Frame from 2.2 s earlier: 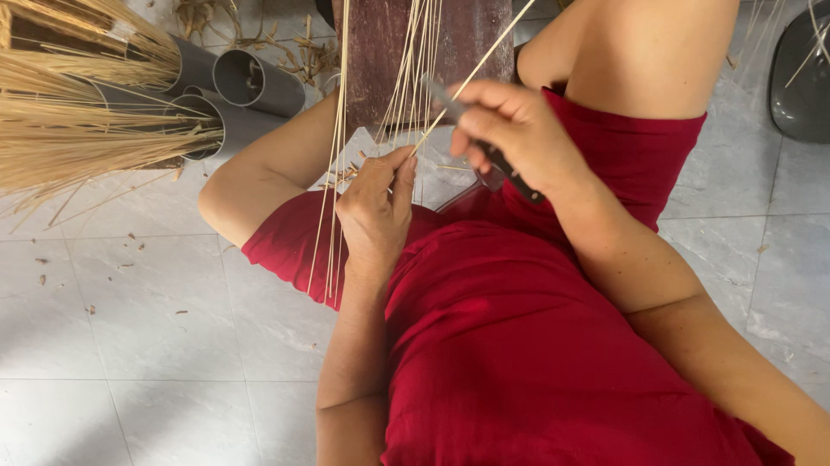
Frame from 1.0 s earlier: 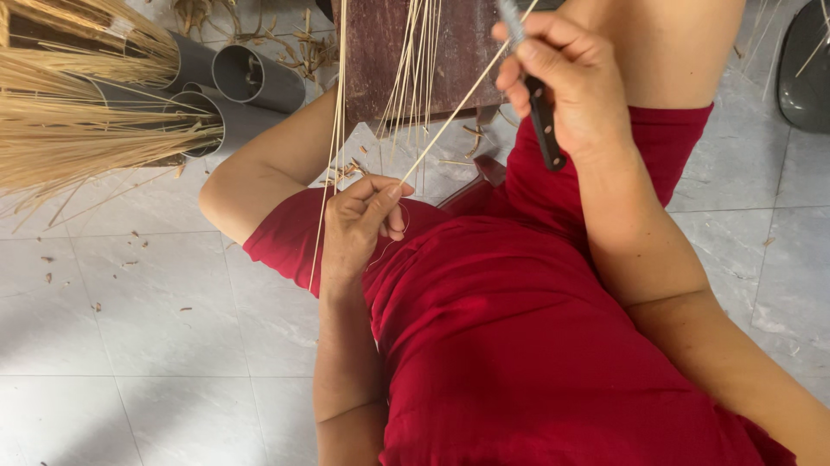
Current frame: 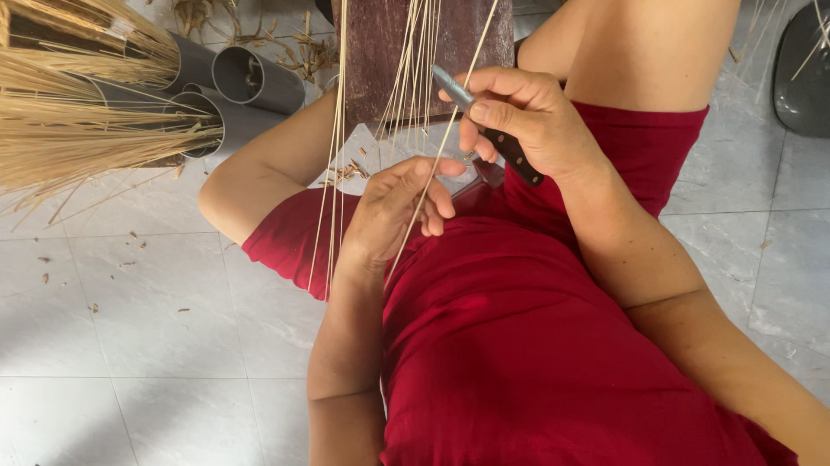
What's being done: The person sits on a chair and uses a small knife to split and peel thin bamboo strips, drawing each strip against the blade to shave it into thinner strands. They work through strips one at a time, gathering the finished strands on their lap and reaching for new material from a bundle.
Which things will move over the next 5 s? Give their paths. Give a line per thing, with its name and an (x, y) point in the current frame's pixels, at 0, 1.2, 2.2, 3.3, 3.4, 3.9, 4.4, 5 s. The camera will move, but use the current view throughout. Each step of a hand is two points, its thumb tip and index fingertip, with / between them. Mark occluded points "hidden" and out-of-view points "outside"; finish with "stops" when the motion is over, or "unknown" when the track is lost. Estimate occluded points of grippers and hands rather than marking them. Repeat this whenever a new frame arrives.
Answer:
small black-handled knife: (489, 126) (536, 83) (576, 62) (554, 50) (553, 51) (529, 72) (532, 84) (509, 111)
thin bamboo strip: (450, 129) (447, 105) (451, 101) hidden hidden hidden hidden hidden
thin bamboo strip: hidden hidden hidden hidden hidden (344, 83) (332, 76) (358, 114)
left hand: (420, 166)/(453, 173) (385, 188)/(395, 183) (370, 198)/(381, 192) outside (405, 2)/outside (340, 90)/(338, 94) (323, 85)/(324, 89) (351, 125)/(349, 123)
right hand: (474, 105)/(449, 98) (528, 40)/(508, 25) outside/(574, 10) (550, 15)/outside (549, 18)/outside (526, 37)/(502, 23) (525, 48)/(505, 32) (494, 83)/(471, 63)

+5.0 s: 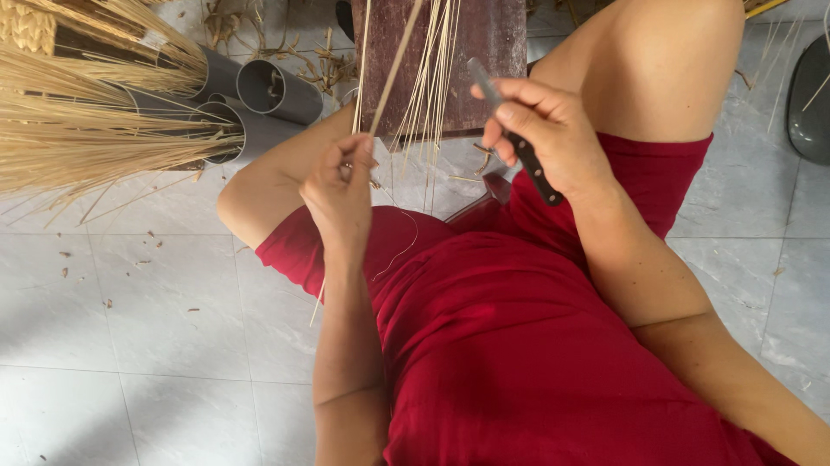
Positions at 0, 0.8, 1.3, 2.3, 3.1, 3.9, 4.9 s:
small black-handled knife: (515, 135) (485, 161) (622, 88) (476, 180) (577, 111) (476, 184) (496, 179)
thin bamboo strip: (372, 132) (421, 170) (415, 175) (428, 175) (419, 192) stops
left hand: (365, 142)/(363, 140) (414, 194)/(407, 175) (372, 214)/(373, 198) (417, 193)/(426, 186) (369, 237)/(375, 232) (406, 205)/(418, 194) (411, 199)/(420, 195)
right hand: (501, 109)/(480, 89) (472, 137)/(450, 129) (643, 37)/(630, 35) (463, 161)/(439, 146) (575, 77)/(556, 61) (468, 167)/(446, 143) (479, 153)/(455, 130)

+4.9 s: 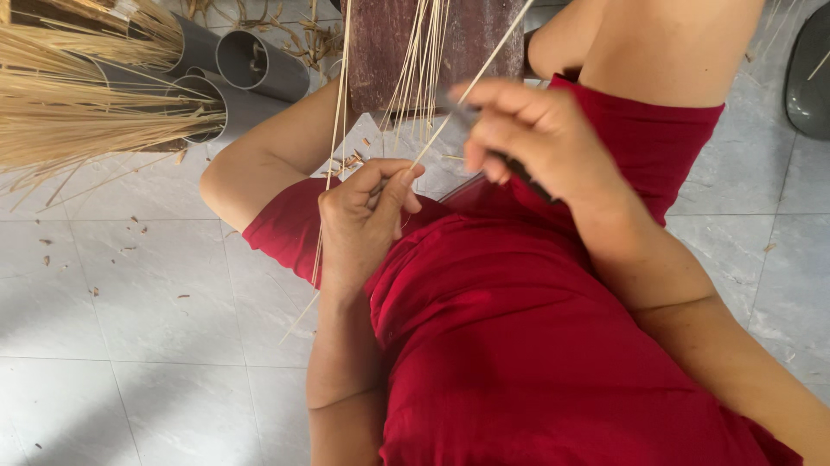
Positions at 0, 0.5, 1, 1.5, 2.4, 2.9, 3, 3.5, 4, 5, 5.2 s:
small black-handled knife: (499, 149) (480, 152) (472, 155) (491, 143) (469, 157) (483, 146) (501, 123) (506, 116) (512, 115) (500, 127) (451, 179)
thin bamboo strip: (418, 160) (421, 160) (422, 152) (422, 158) (421, 153) (423, 152) (423, 153) (425, 149) (434, 140) (479, 75) (478, 48)
left hand: (408, 173)/(417, 169) (412, 172)/(422, 168) (418, 160)/(427, 150) (412, 171)/(422, 169) (413, 164)/(423, 158) (414, 164)/(424, 158) (411, 168)/(421, 156) (407, 171)/(416, 170) (410, 172)/(417, 168) (393, 197)/(401, 192) (408, 188)/(415, 183)
right hand: (481, 121)/(455, 96) (471, 132)/(445, 122) (468, 134)/(442, 111) (480, 125)/(454, 113) (461, 138)/(437, 120) (475, 117)/(452, 95) (485, 99)/(463, 79) (495, 92)/(472, 79) (493, 90)/(470, 79) (482, 105)/(455, 92) (447, 162)/(419, 152)

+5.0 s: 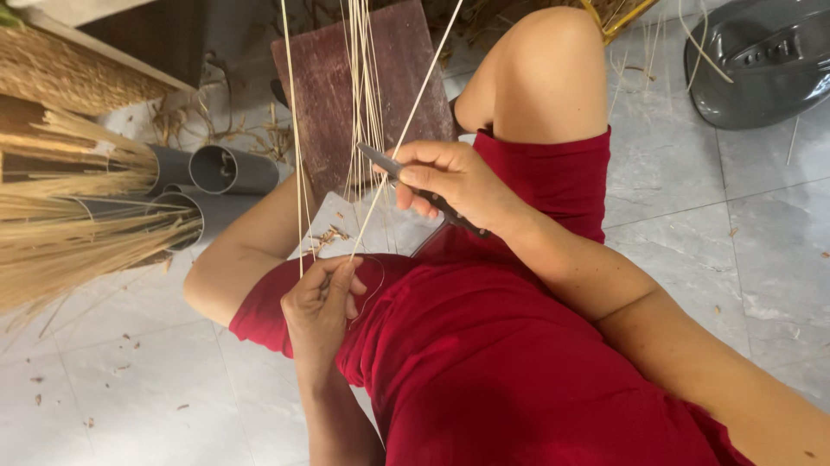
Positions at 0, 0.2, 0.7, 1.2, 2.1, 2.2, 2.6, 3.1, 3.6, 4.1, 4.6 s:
small black-handled knife: (421, 189) (395, 239) (400, 218) (427, 210) (384, 237) (396, 219) (398, 218) (405, 227) (420, 205) (410, 215) (400, 247)
thin bamboo strip: (396, 153) (391, 133) (385, 132) (386, 176) (365, 205) (366, 206) (367, 204) (373, 160) (373, 196) (363, 207) (354, 223)
left hand: (349, 264)/(355, 259) (360, 253)/(367, 248) (360, 260)/(370, 253) (366, 250)/(373, 240) (354, 243)/(357, 239) (353, 245)/(358, 241) (348, 255)/(353, 251) (338, 276)/(332, 259) (328, 305)/(339, 293) (341, 278)/(348, 265) (343, 267)/(351, 257)
right hand: (402, 176)/(379, 170) (387, 226)/(363, 222) (385, 211)/(371, 216) (395, 190)/(374, 185) (375, 223)/(356, 219) (381, 208)/(363, 206) (385, 201)/(366, 197) (381, 208)/(360, 201) (393, 183)/(372, 171) (386, 194)/(366, 188) (372, 231)/(352, 224)

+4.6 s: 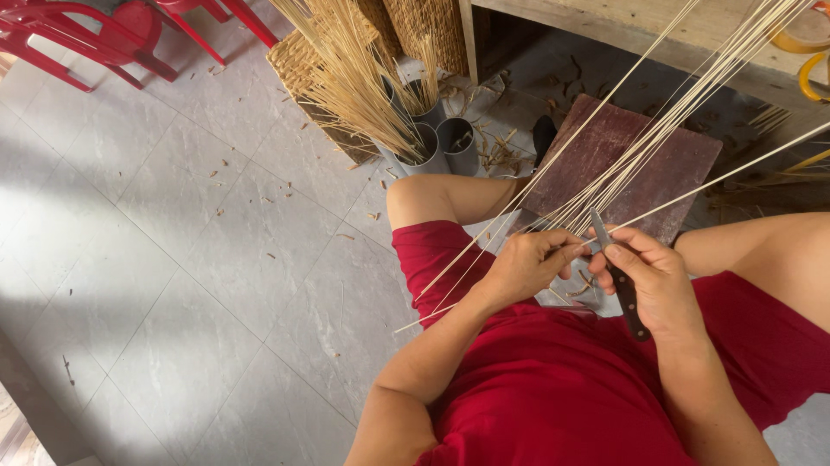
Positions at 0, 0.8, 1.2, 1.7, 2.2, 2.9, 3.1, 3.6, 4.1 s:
small black-handled knife: (620, 274) (660, 259) (630, 277) (637, 267) (707, 248) outside outside (818, 225) (823, 219)
thin bamboo strip: (610, 232) (604, 240) (608, 239) (602, 239) (620, 241) (588, 176) (633, 152) (677, 135) hidden
left hand: (578, 250)/(584, 250) (574, 254)/(580, 254) (576, 256)/(583, 256) (577, 251)/(586, 250) (579, 253)/(586, 254) (533, 217)/(545, 217) (618, 164)/(627, 165) (774, 49)/(780, 52) unknown
right hand: (613, 248)/(599, 233) (662, 232)/(647, 218) (627, 246)/(615, 232) (636, 241)/(620, 226) (710, 225)/(695, 209) outside outside outside/(825, 189) outside/(822, 189)

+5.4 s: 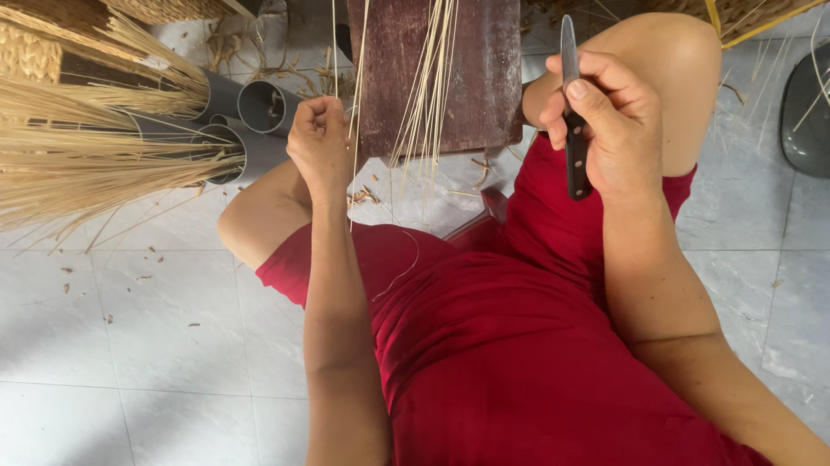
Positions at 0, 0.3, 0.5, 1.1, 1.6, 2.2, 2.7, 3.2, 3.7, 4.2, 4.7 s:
small black-handled knife: (573, 110) (540, 159) (500, 187) (498, 195) (597, 136) (588, 141) (659, 114) (499, 203) (539, 174) (616, 135) (538, 176)
thin bamboo strip: (336, 84) (379, 137) (442, 173) (459, 176) (490, 153) (456, 188) (421, 193) (438, 206) (452, 200) (432, 201) (445, 198)
left hand: (335, 99)/(337, 105) (374, 154)/(379, 150) (420, 202)/(420, 196) (435, 203)/(436, 195) (394, 224)/(395, 215) (413, 221)/(408, 213) (381, 231)/(375, 226) (413, 229)/(416, 222) (408, 237)/(411, 233) (394, 239)/(397, 235) (402, 239)/(406, 236)
right hand: (577, 81)/(558, 66) (530, 131)/(509, 111) (489, 164)/(467, 139) (488, 175)/(465, 159) (590, 110)/(566, 93) (586, 111)/(566, 89) (682, 65)/(670, 52) (491, 187)/(465, 163) (538, 151)/(514, 139) (618, 109)/(603, 79) (534, 153)/(514, 130)

